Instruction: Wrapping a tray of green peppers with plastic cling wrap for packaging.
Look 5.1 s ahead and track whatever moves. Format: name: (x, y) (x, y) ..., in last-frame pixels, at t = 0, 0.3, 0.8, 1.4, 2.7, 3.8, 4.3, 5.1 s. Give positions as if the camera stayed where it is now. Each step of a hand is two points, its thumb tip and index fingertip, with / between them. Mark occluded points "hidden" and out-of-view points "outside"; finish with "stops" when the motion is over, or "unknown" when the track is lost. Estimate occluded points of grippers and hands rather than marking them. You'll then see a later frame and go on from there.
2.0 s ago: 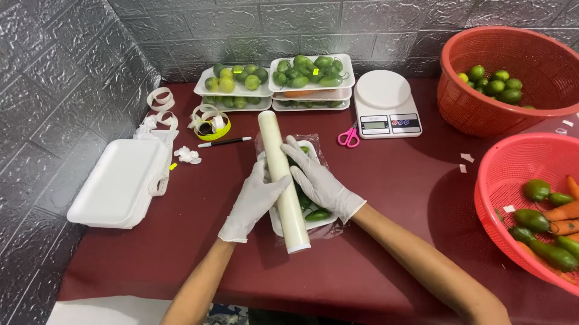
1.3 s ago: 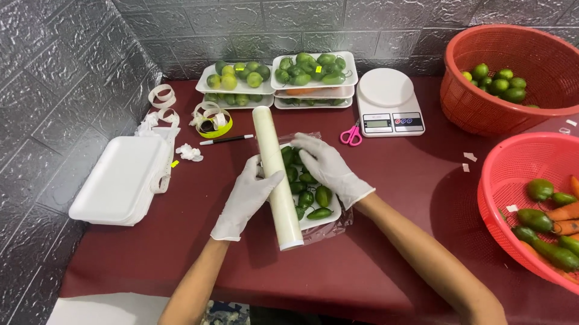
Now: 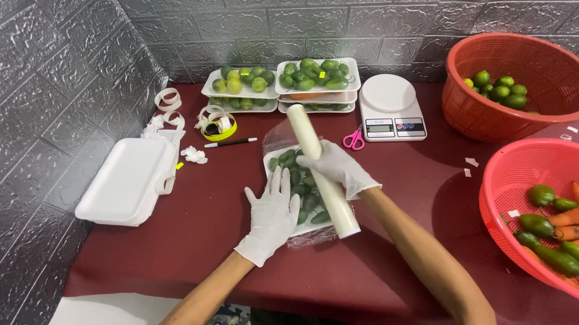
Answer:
roll of cling wrap: (322, 170) (337, 167) (351, 168) (353, 175) stops
left hand: (293, 197)/(286, 171) (295, 199)/(288, 170) (296, 198)/(288, 172) (299, 196)/(288, 170) (279, 142)/(285, 143) (331, 169)/(330, 170) (340, 202)/(339, 205) (317, 229)/(341, 212)
right hand: (289, 167)/(308, 154) (298, 163)/(320, 153) (328, 150)/(343, 143) (336, 149)/(348, 140) (338, 149)/(347, 143) (333, 151)/(347, 139) (334, 153)/(347, 138) (339, 153)/(347, 138)

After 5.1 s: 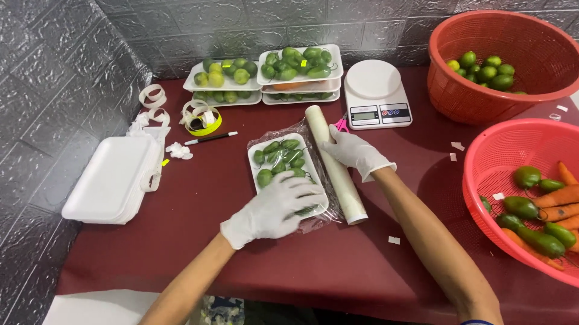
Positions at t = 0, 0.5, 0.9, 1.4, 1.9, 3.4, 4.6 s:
white foam tray of green peppers: (287, 177) (287, 179) (287, 179) (287, 178) (288, 178) (289, 178) (293, 198)
roll of cling wrap: (335, 163) (333, 160) (333, 160) (333, 160) (333, 160) (330, 159) (323, 155)
left hand: (298, 219)/(321, 201) (271, 231)/(276, 219) (275, 233)/(272, 229) (298, 224)/(299, 219) (302, 218)/(301, 212) (258, 183)/(250, 154) (278, 141)/(284, 132)
right hand: (322, 142)/(331, 127) (321, 228)/(322, 206) (335, 209)/(334, 208) (333, 206)/(328, 204) (328, 214)/(321, 211) (334, 181)/(344, 151) (365, 142)/(362, 136)

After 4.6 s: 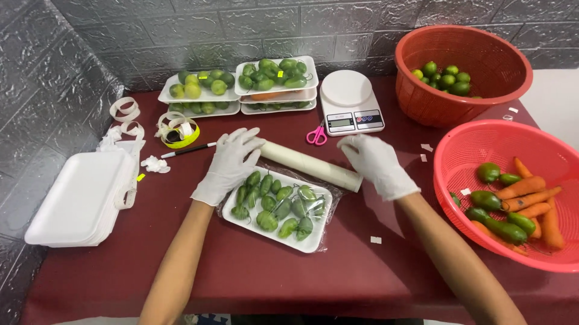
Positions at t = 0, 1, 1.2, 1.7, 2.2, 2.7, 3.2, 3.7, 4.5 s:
pink-handled scissors: (318, 135) (320, 131) (321, 131) (368, 196) (369, 190) (365, 191) (353, 183) (346, 177) (321, 176)
left hand: (259, 151)/(264, 142) (237, 145)/(253, 139) (237, 144)/(253, 140) (239, 146)/(252, 141) stops
right hand: (343, 149)/(340, 144) (318, 129)/(320, 125) (326, 132)/(327, 127) (373, 212)/(369, 184) (382, 201)/(368, 194) (378, 199)/(363, 193) (370, 193)/(348, 183) (362, 192)/(342, 179) (346, 187)/(330, 177)

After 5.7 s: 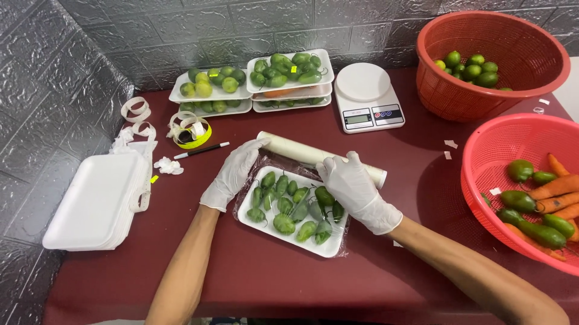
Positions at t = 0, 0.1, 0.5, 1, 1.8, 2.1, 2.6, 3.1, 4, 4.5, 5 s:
roll of cling wrap: (318, 158) (319, 158) (319, 158) (317, 159) (319, 158) (318, 158) (317, 158) (312, 154) (320, 146) stops
pink-handled scissors: (312, 167) (310, 166) (300, 163) (288, 161) (273, 153) (265, 151) (255, 149) (312, 153) hidden hidden (377, 190)
left hand: (260, 149)/(268, 141) (260, 149)/(268, 141) (258, 148)/(268, 142) (258, 148)/(268, 141) (257, 148)/(268, 141) (257, 148)/(267, 141) (252, 147)/(265, 138) (263, 147)/(260, 139) (271, 166)/(269, 134) (272, 161)/(263, 133) (269, 159)/(263, 134)
right hand: (337, 175)/(331, 173) (337, 172)/(331, 172) (330, 170)/(323, 170) (318, 166)/(312, 165) (293, 172)/(296, 156) (291, 170)/(290, 156) (286, 158)/(281, 154) (334, 168)/(328, 152) (342, 189)/(344, 184) (346, 185)/(347, 187) (294, 158)/(292, 155)

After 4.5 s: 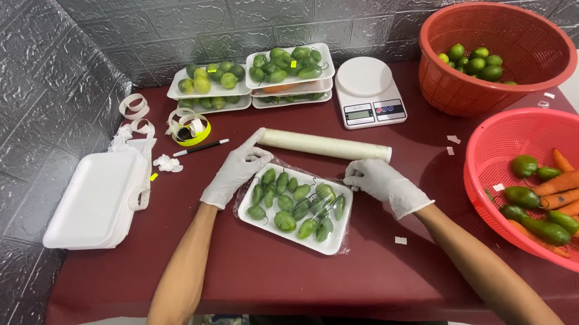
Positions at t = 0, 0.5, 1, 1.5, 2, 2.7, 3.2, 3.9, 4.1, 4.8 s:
left hand: (271, 158)/(262, 130) (268, 157)/(261, 131) (269, 156)/(262, 132) (270, 154)/(266, 133) (273, 157)/(268, 134) (277, 168)/(275, 143) (278, 168)/(277, 148) stops
right hand: (346, 182)/(348, 184) (294, 155)/(291, 152) (282, 167)/(286, 160) (284, 169)/(287, 164) (284, 177)/(284, 167) (289, 178)/(291, 173) (305, 183)/(306, 178) (319, 186)/(320, 180) (320, 179)/(320, 179) (345, 191)/(343, 182)

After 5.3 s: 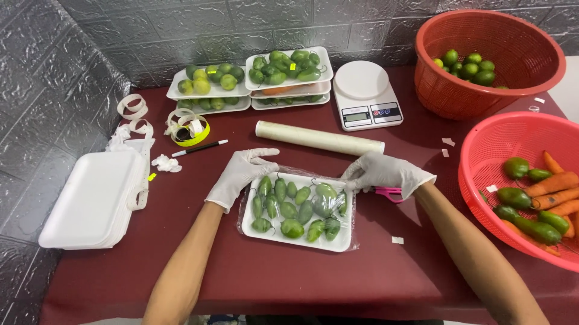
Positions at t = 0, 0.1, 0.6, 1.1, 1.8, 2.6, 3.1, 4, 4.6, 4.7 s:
white foam tray of green peppers: (298, 210) (298, 211) (314, 224) (321, 229) (328, 233) (318, 229) (306, 216) (288, 222) (281, 189) (283, 192)
left hand: (277, 168)/(276, 152) (278, 169)/(275, 152) (292, 176)/(290, 161) (296, 174)/(294, 168) (295, 180)/(294, 180) (279, 176)/(277, 174) (277, 169)/(276, 168) (278, 166)/(280, 163) (247, 147)/(251, 141) (250, 150)/(254, 141)
right hand: (347, 191)/(344, 184) (332, 184)/(332, 182) (295, 187)/(296, 184) (316, 186)/(314, 184) (300, 176)/(305, 175) (300, 175)/(303, 173) (303, 164)/(306, 164) (304, 165)/(304, 164) (300, 166)/(304, 165) (298, 169)/(302, 167)

